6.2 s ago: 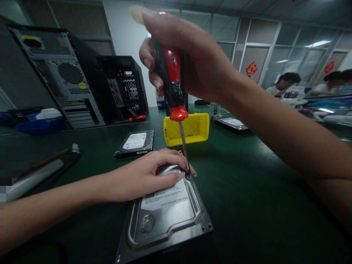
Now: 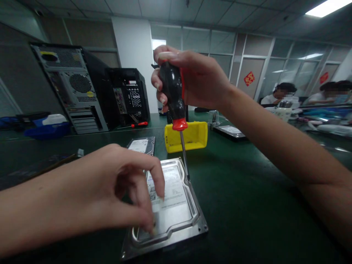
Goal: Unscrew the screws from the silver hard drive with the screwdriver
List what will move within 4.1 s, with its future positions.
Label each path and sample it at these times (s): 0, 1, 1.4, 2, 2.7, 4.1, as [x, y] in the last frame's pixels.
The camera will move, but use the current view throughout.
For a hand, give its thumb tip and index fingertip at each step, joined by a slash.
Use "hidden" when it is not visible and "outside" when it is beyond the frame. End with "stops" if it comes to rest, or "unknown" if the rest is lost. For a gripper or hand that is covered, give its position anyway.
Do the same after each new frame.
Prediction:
red and black screwdriver: [177, 109] [179, 107] [184, 108] [187, 108] [188, 107] [190, 107]
left hand: [163, 227]/[160, 208] [186, 200]/[189, 181] [196, 182]/[195, 185] [195, 181]/[197, 182] [174, 154]/[178, 160] [186, 178]/[196, 184]
right hand: [167, 59]/[161, 65] [166, 27]/[161, 67] [173, 55]/[170, 74] [172, 39]/[159, 75] [171, 36]/[157, 73] [176, 60]/[168, 71]

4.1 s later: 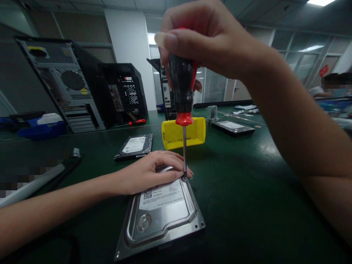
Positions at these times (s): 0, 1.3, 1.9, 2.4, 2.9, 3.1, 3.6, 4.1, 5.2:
right hand: [162, 43]/[157, 59] [171, 38]/[168, 56] [174, 44]/[165, 57] [176, 48]/[160, 54] unknown

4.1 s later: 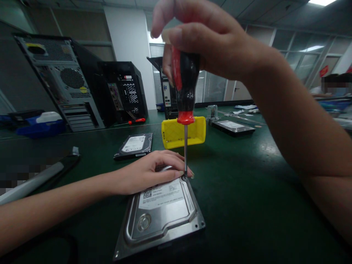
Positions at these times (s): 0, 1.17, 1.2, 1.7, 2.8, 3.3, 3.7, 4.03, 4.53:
right hand: [175, 35]/[151, 34] [172, 35]/[150, 39] [171, 35]/[150, 39] [173, 37]/[151, 40] [173, 32]/[150, 38] [169, 26]/[151, 47] [172, 37]/[153, 47] [173, 39]/[151, 42] unknown

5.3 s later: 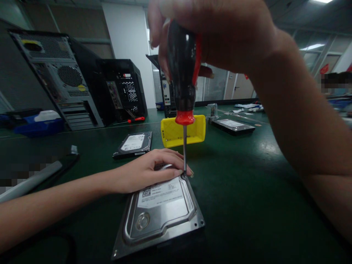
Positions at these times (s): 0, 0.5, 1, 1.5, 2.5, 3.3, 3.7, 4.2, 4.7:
right hand: [174, 9]/[154, 38] [182, 9]/[145, 33] [185, 12]/[149, 34] [186, 9]/[152, 33] [184, 13]/[153, 34] [196, 10]/[150, 32] [203, 3]/[153, 32] [204, 4]/[153, 34] [190, 9]/[151, 37]

